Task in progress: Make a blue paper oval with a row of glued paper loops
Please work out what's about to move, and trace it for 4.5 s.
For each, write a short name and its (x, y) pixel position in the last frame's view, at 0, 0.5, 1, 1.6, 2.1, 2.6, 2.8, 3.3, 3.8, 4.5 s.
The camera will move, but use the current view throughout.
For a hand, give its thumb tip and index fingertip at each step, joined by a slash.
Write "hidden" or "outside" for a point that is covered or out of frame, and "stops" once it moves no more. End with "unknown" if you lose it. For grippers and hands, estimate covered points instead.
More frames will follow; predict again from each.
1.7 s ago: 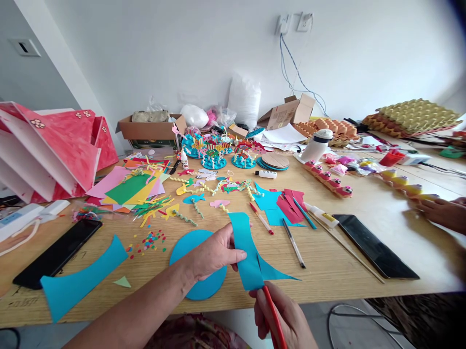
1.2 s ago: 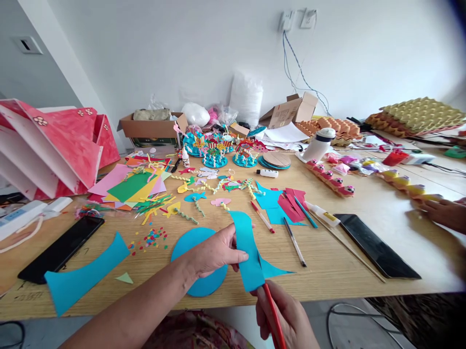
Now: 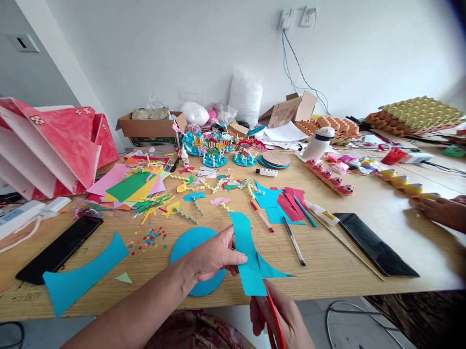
blue paper strip: (247, 254) (247, 258) (247, 260) (243, 254) (224, 241) (207, 225) (205, 227) (203, 233) (197, 231) (171, 214)
red-handled scissors: (269, 299) (268, 297) (267, 300) (275, 279) (275, 274) (275, 270) (267, 271) (252, 259) (249, 251) (237, 236)
triangular blue paper scrap: (268, 270) (268, 270) hidden hidden (244, 270) stops
left hand: (250, 262)/(249, 243) (251, 269)/(254, 245) (251, 267)/(251, 248) (249, 256)/(248, 240) (224, 223)/(224, 213) (202, 211)/(200, 204) (199, 211)/(194, 207) (192, 216)/(187, 217) (176, 211)/(179, 214) (166, 206)/(167, 205)
right hand: (254, 285)/(258, 320) (254, 286)/(253, 315) (255, 287)/(254, 316) (255, 284)/(257, 274) unknown

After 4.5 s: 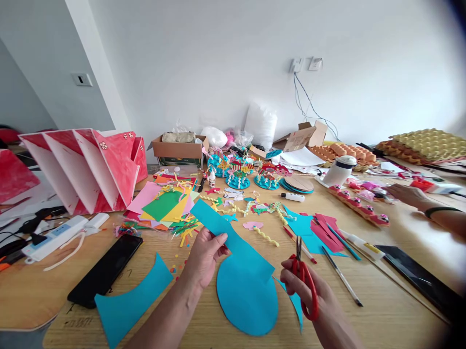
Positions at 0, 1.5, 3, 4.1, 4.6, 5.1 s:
blue paper strip: (232, 240) (265, 269) (269, 272) (274, 277) stops
red-handled scissors: (300, 269) (281, 275) (283, 276) (284, 287) (285, 288) (288, 288)
left hand: (230, 232)/(223, 230) (261, 240)/(258, 235) (269, 250)/(265, 247) (271, 249)/(267, 239) (272, 252)/(269, 239) (273, 253)/(268, 238)
right hand: (286, 266)/(283, 267) (283, 295)/(262, 278) (284, 277)/(263, 284) (288, 308)/(274, 282) (284, 308)/(274, 283) (288, 284)/(268, 293)

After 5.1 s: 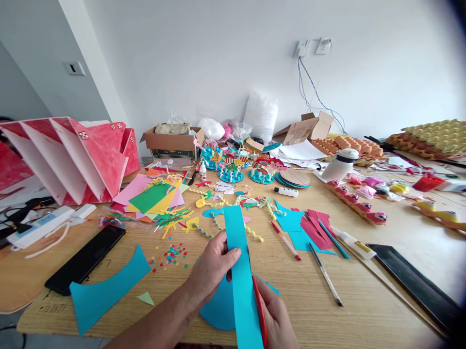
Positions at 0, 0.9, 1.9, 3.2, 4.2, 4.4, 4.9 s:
blue paper strip: (242, 274) (243, 275) (245, 278) (247, 279) (241, 280) (237, 277) (236, 261)
red-handled scissors: (255, 285) (256, 285) (258, 286) (260, 285) (254, 285) (255, 285) (283, 271)
left hand: (244, 249)/(244, 233) (241, 250)/(242, 238) (249, 256)/(244, 253) (251, 251)/(246, 252) (245, 250)/(241, 254) (238, 243)/(234, 249) (232, 242)/(224, 250)
right hand: (252, 282)/(236, 290) (248, 314)/(245, 283) (253, 298)/(242, 294) (261, 283)/(241, 286) (255, 301)/(247, 285) (257, 295)/(248, 281) (268, 283)/(268, 274)

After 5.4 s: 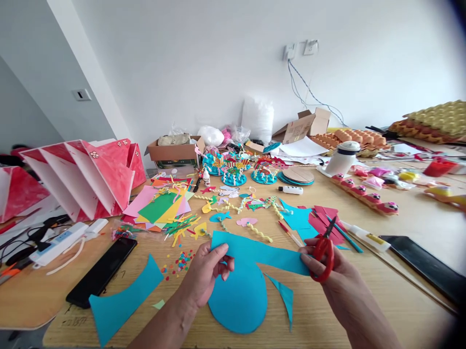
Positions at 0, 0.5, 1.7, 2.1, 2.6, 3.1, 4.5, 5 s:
blue paper strip: (258, 253) (251, 247) (230, 255) (261, 284) (259, 257) (252, 245) (244, 243) (232, 233)
red-handled scissors: (324, 243) (311, 241) (324, 253) (296, 245) (284, 235) (287, 253) (283, 265) (270, 293)
left hand: (230, 244)/(229, 255) (224, 239)/(225, 256) (233, 257)/(238, 254) (252, 288)/(274, 283) (263, 275)/(260, 267) (256, 257)/(251, 255) (257, 258)/(250, 234) (240, 239)/(234, 223)
right hand: (302, 251)/(305, 243) (292, 247)/(295, 241) (299, 256)/(303, 253) (280, 251)/(280, 248) (264, 247)/(270, 238) (263, 262)/(271, 254) (261, 274)/(267, 267) (265, 297)/(266, 311)

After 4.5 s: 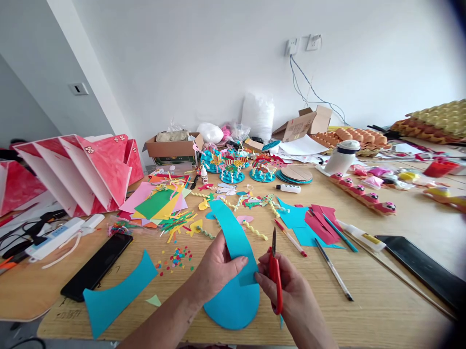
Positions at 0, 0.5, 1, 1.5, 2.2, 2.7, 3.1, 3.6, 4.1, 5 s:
blue paper strip: (237, 240) (225, 230) (227, 232) (230, 233) (235, 241) (238, 246) (240, 248) (243, 252) (244, 254) (244, 256)
red-handled scissors: (275, 263) (261, 290) (259, 288) (259, 290) (264, 296) (264, 295) (264, 295) (267, 297) stops
left hand: (248, 256)/(244, 231) (232, 237)/(227, 221) (236, 240)/(229, 228) (236, 242)/(232, 220) (245, 252)/(242, 226) (249, 258)/(246, 230) (250, 259)/(246, 235) (254, 265)/(248, 242) (256, 267)/(251, 239) (254, 263)/(249, 239)
right hand: (252, 271)/(259, 265) (255, 294)/(256, 307) (252, 288)/(249, 303) (253, 292)/(251, 311) (256, 294)/(255, 313) (257, 292)/(257, 315) (257, 295)/(254, 315) (258, 291)/(257, 316) stops

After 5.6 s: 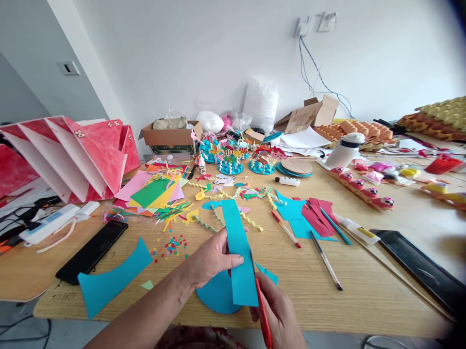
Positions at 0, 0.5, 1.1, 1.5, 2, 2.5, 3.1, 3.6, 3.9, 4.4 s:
blue paper strip: (239, 250) (242, 254) (246, 262) (237, 242) (233, 241) (231, 239) (226, 232) (229, 234) (223, 234) (222, 228)
red-handled scissors: (258, 289) (260, 290) (263, 292) (277, 285) (271, 274) (273, 271) (277, 263) (268, 256) (257, 271) (252, 283)
left hand: (249, 260)/(246, 232) (252, 266)/(249, 235) (256, 269)/(253, 238) (247, 252)/(241, 222) (230, 225)/(228, 227) (223, 221)/(221, 232) (231, 236)/(227, 220) (236, 247)/(233, 231) (227, 236)/(225, 218) (227, 236)/(225, 221)
right hand: (252, 281)/(245, 298) (255, 285)/(248, 301) (260, 288)/(253, 306) (263, 299)/(257, 291) (252, 285)/(255, 282) (252, 279)/(256, 277) (256, 267)/(260, 270) (247, 260)/(251, 258) (250, 270)/(245, 282) (245, 281)/(242, 297)

